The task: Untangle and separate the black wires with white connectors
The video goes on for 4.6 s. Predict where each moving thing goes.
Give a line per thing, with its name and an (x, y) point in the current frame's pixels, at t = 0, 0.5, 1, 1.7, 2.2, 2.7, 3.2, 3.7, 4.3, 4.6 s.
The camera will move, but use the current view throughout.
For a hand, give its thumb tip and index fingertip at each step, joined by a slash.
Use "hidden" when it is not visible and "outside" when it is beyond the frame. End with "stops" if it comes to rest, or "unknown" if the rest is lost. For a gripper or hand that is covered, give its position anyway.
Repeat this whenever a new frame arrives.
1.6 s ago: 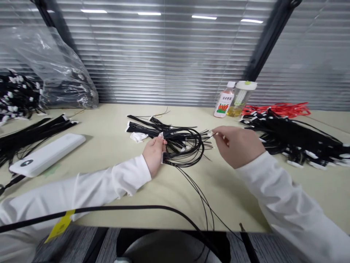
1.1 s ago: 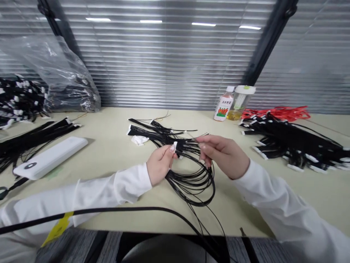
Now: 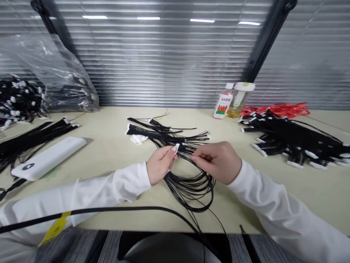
black wire harness with white connectors: (192, 183) (193, 183) (193, 184) (193, 184) (188, 165) (188, 164) (189, 171) (193, 178) (194, 181) (195, 183)
left hand: (176, 147)/(176, 160) (178, 148)/(178, 162) (177, 148)/(177, 162) (178, 148)/(178, 161) (168, 139)/(169, 152) (166, 139)/(168, 151) (168, 142)/(170, 155) (174, 148)/(175, 160) (177, 151)/(176, 163) (178, 153)/(178, 165)
right hand: (194, 158)/(195, 162) (194, 158)/(196, 162) (193, 159)/(196, 163) (191, 161)/(193, 159) (185, 178)/(197, 185) (199, 170)/(198, 176) (226, 124)/(223, 128) (194, 152)/(201, 162) (191, 155)/(197, 166) (189, 156)/(196, 165)

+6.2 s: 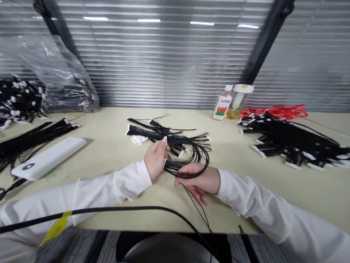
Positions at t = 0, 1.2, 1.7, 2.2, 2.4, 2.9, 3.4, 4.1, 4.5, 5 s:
black wire harness with white connectors: (189, 161) (190, 170) (194, 179) (194, 180) (194, 181) (193, 180) (186, 158) (183, 153) (185, 158) (190, 173)
left hand: (166, 139)/(168, 151) (168, 142)/(171, 155) (175, 149)/(176, 161) (176, 149)/(176, 162) (176, 149)/(177, 162) (176, 147)/(177, 160) (164, 136)/(166, 146) (160, 135)/(163, 145) (162, 136)/(165, 147) (173, 147)/(174, 158)

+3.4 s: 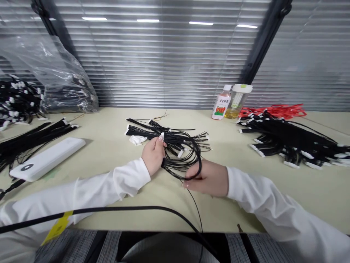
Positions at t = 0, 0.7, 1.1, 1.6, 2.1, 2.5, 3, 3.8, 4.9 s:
black wire harness with white connectors: (185, 158) (182, 153) (184, 157) (189, 173) (191, 176) (192, 179) (192, 181) (192, 184) (192, 188)
left hand: (163, 135)/(166, 146) (159, 135)/(162, 145) (161, 136)/(165, 147) (171, 147)/(173, 158) (174, 151)/(175, 161) (176, 152)/(176, 162) (177, 152)/(176, 162) (178, 154)/(178, 165) (180, 153)/(179, 166)
right hand: (185, 185)/(196, 193) (214, 144)/(213, 144) (214, 129)/(211, 125) (196, 145)/(200, 159) (191, 149)/(199, 157) (190, 152)/(198, 160) (188, 153)/(196, 161) (188, 155)/(195, 161) (186, 157)/(191, 162)

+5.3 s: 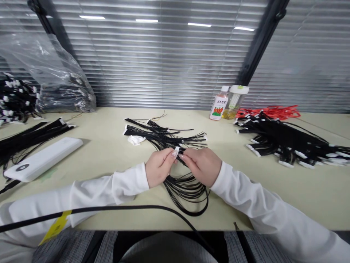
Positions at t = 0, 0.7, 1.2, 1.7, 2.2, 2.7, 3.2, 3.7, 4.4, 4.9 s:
right hand: (182, 157)/(188, 163) (183, 155)/(191, 164) (183, 156)/(191, 165) (182, 159)/(187, 164) (183, 157)/(187, 160) (182, 156)/(186, 159) (181, 154)/(183, 158) (182, 155)/(184, 163) (184, 155)/(188, 161) (183, 155)/(187, 161)

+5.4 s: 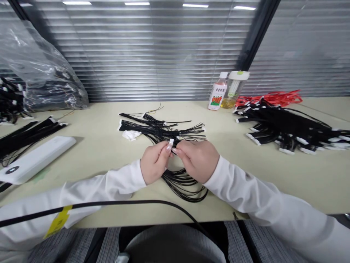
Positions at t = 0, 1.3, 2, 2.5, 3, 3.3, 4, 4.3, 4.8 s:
black wire harness with white connectors: (186, 180) (184, 179) (187, 171) (200, 160) (181, 149) (181, 149) (184, 151) (183, 152) (182, 149)
left hand: (171, 147)/(171, 158) (167, 149)/(169, 160) (168, 145)/(169, 156) (173, 146)/(170, 155) (169, 154)/(163, 159) (170, 158)/(164, 165) (171, 163)/(166, 170) (170, 163)/(165, 171) (169, 161)/(165, 168)
right hand: (178, 151)/(181, 154) (178, 153)/(174, 156) (179, 146)/(176, 146) (182, 152)/(179, 153) (179, 165)/(180, 155) (173, 167)/(179, 159) (175, 169)/(179, 168) (173, 168)/(177, 168) (174, 167)/(181, 161)

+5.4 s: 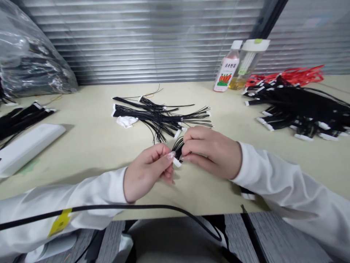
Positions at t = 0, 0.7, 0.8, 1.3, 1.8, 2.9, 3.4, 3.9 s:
black wire harness with white connectors: (202, 150) (226, 176) (228, 177) (235, 185) (235, 181) (251, 200) (240, 188) (232, 168)
left hand: (176, 155)/(171, 163) (179, 158)/(177, 143) (178, 158)/(177, 143) (179, 157)/(172, 150) (179, 159)/(173, 154) (186, 162)/(180, 158) (182, 148)/(176, 148) (178, 141)/(172, 145)
right hand: (186, 156)/(183, 158) (183, 147)/(184, 151) (183, 146)/(184, 150) (188, 150)/(180, 157) (184, 154)/(182, 157) (187, 159)/(187, 170) (187, 151)/(186, 152) (199, 146)/(195, 129)

